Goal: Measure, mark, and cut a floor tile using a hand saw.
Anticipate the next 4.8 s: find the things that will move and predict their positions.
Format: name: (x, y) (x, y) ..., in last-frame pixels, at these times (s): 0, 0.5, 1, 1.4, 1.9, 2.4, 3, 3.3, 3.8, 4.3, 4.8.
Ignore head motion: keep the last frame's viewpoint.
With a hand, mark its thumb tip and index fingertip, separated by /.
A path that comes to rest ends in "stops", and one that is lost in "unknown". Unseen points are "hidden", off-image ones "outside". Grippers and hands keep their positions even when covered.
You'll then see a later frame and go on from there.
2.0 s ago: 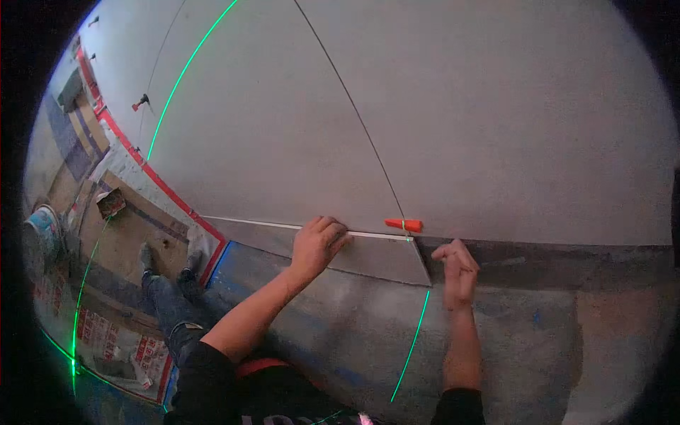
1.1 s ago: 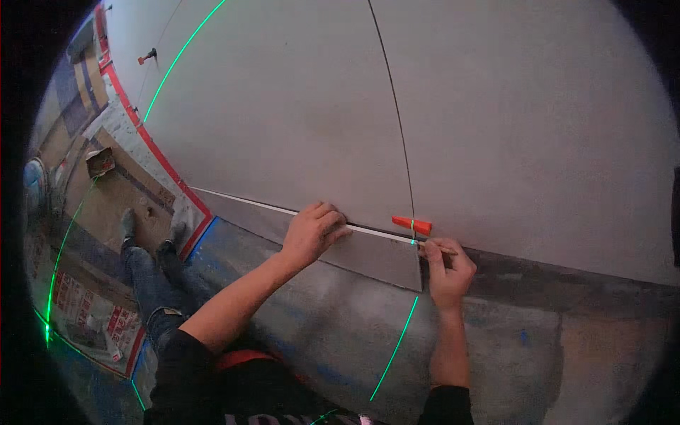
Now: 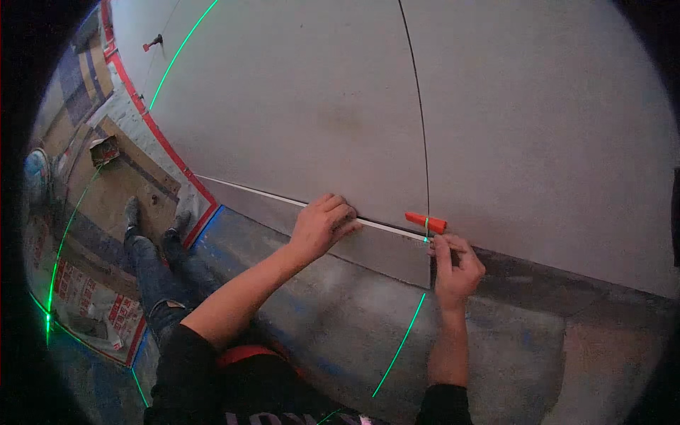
pencil: (450, 248) (452, 249) (452, 249) (452, 248) (452, 247) (452, 249) (451, 247) (465, 261) hidden hidden hidden
left hand: (357, 226)/(350, 216) (357, 225)/(348, 216) (357, 226)/(349, 216) (358, 226)/(349, 217) (357, 227)/(349, 216) (357, 227)/(349, 216) (355, 227)/(348, 217) (355, 227)/(349, 217) (333, 208)/(333, 203) (313, 189)/(312, 180) (324, 195)/(320, 188)
right hand: (439, 239)/(441, 238) (440, 239)/(442, 238) (442, 238)/(442, 237) (441, 238)/(441, 239) (440, 239)/(440, 238) (441, 238)/(442, 238) (440, 237)/(440, 239) (457, 253)/(454, 252) (411, 312)/(412, 302) (382, 277)/(390, 273) (383, 276)/(391, 272)

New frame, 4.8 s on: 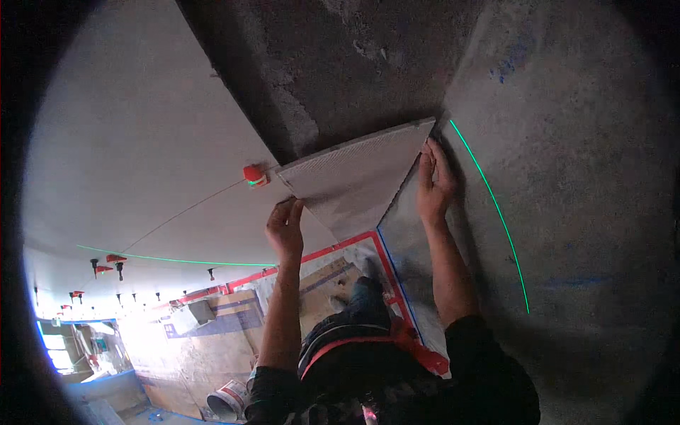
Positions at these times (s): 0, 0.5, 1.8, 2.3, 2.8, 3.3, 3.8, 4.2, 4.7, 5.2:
large light-gray ceramic tile: (356, 186) (354, 184) (345, 178) (347, 177) (346, 177) (347, 177) (348, 177) (350, 176) (352, 182) (357, 188)
left hand: (299, 203)/(297, 201) (295, 203)/(294, 200) (289, 204)/(289, 208) (292, 205)/(291, 205) (291, 204)/(290, 205) (287, 203)/(290, 206) (291, 204)/(289, 203) (291, 204)/(291, 203) (296, 205)/(292, 202) (319, 212)/(311, 207)
right hand: (424, 156)/(429, 140) (423, 158)/(425, 144) (432, 151)/(434, 143) (432, 147)/(433, 139) (433, 145)/(433, 136) (431, 144)/(431, 136) (432, 145)/(432, 137) (435, 143)/(435, 136) (433, 166)/(439, 147) (408, 169)/(431, 151)

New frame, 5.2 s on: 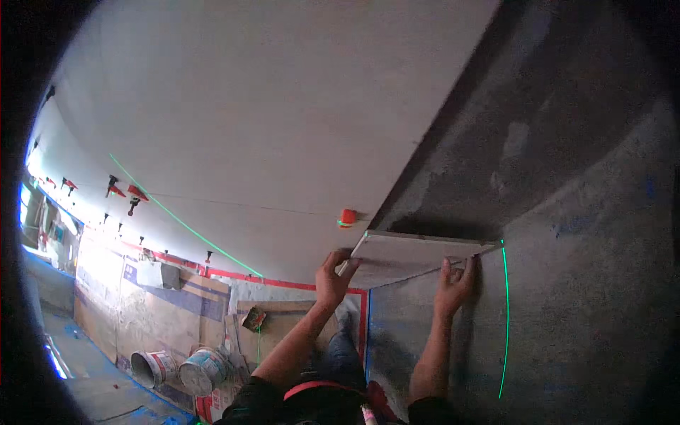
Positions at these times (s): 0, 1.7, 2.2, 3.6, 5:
large light-gray ceramic tile: (398, 256) (225, 390) outside (133, 398) (136, 403)
left hand: (356, 260)/(349, 252) (208, 408)/(211, 398) outside (115, 403)/(118, 399) (117, 407)/(122, 404)
right hand: (446, 261)/(470, 253) (246, 362)/(253, 354) (198, 409)/(192, 405) (122, 351)/(124, 372) (122, 383)/(123, 386)

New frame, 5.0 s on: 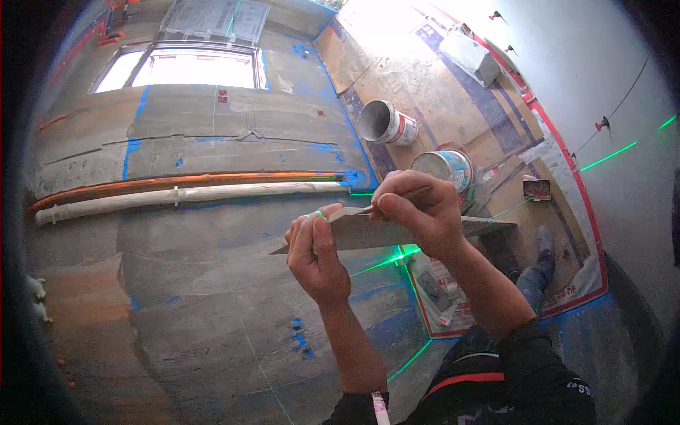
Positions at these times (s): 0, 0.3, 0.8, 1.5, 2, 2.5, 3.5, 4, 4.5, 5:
large light-gray ceramic tile: (372, 234) (374, 237) (376, 239) (377, 244) (378, 245) (374, 271) (384, 329) stops
pencil: (395, 201) (396, 203) (395, 206) (397, 213) (385, 221) (422, 244) (418, 366) stops
left hand: (318, 219)/(333, 211) (316, 221)/(332, 213) (316, 227)/(333, 216) (316, 232)/(333, 220) (317, 234)/(334, 222) (338, 289)/(343, 281) (404, 412)/(384, 392) stops
right hand: (381, 198)/(376, 201) (380, 205)/(374, 200) (382, 207)/(374, 201) (383, 212)/(376, 208) (383, 219)/(376, 215) (411, 249)/(402, 249) (417, 387)/(417, 387) stops

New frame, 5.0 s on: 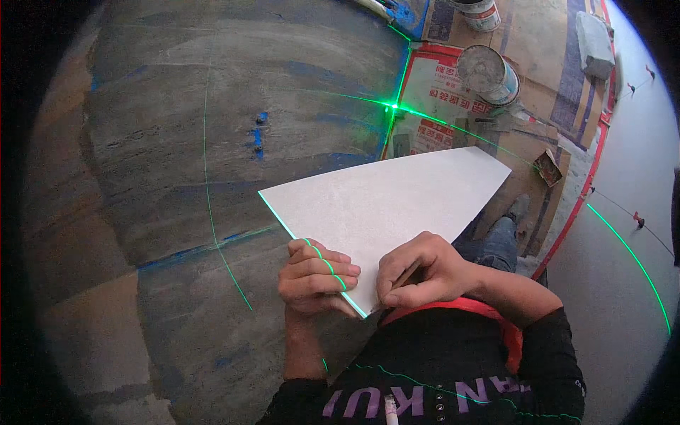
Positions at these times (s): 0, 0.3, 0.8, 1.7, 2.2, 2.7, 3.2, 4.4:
large light-gray ceramic tile: (387, 208) (388, 207) (386, 206) (366, 202) (350, 221) (372, 242) (367, 246) (392, 260)
pencil: (403, 277) (404, 277) (403, 278) (406, 196) (384, 194) (340, 209) (316, 243) (310, 271)
left hand: (361, 313)/(352, 281) (361, 314)/(352, 281) (359, 314)/(351, 281) (310, 263)/(270, 227) (292, 269)/(285, 247) (318, 290)/(315, 285) (334, 309)/(336, 303) (356, 334)/(364, 332)
right hand: (390, 301)/(388, 298) (391, 301)/(385, 298) (390, 301)/(386, 299) (399, 195)/(394, 200) (381, 193)/(377, 199) (340, 212)/(337, 215) (314, 249)/(311, 247) (314, 276)/(306, 271)

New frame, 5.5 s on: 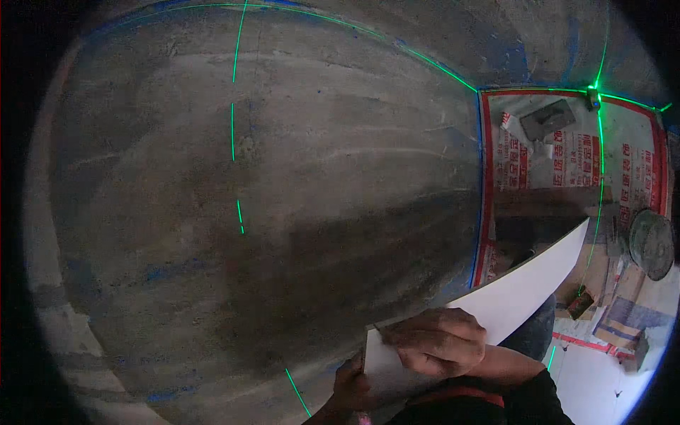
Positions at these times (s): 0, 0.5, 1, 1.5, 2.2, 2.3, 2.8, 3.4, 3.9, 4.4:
large light-gray ceramic tile: (473, 313) (469, 321) (512, 398) (555, 424) outside hidden hidden hidden hidden hidden
left hand: (370, 373)/(377, 352) (355, 343)/(369, 325) outside/(437, 379) unknown
right hand: (396, 350)/(393, 336) (509, 343)/(491, 335) (464, 423)/(494, 411) (525, 415)/(535, 424) outside outside unknown

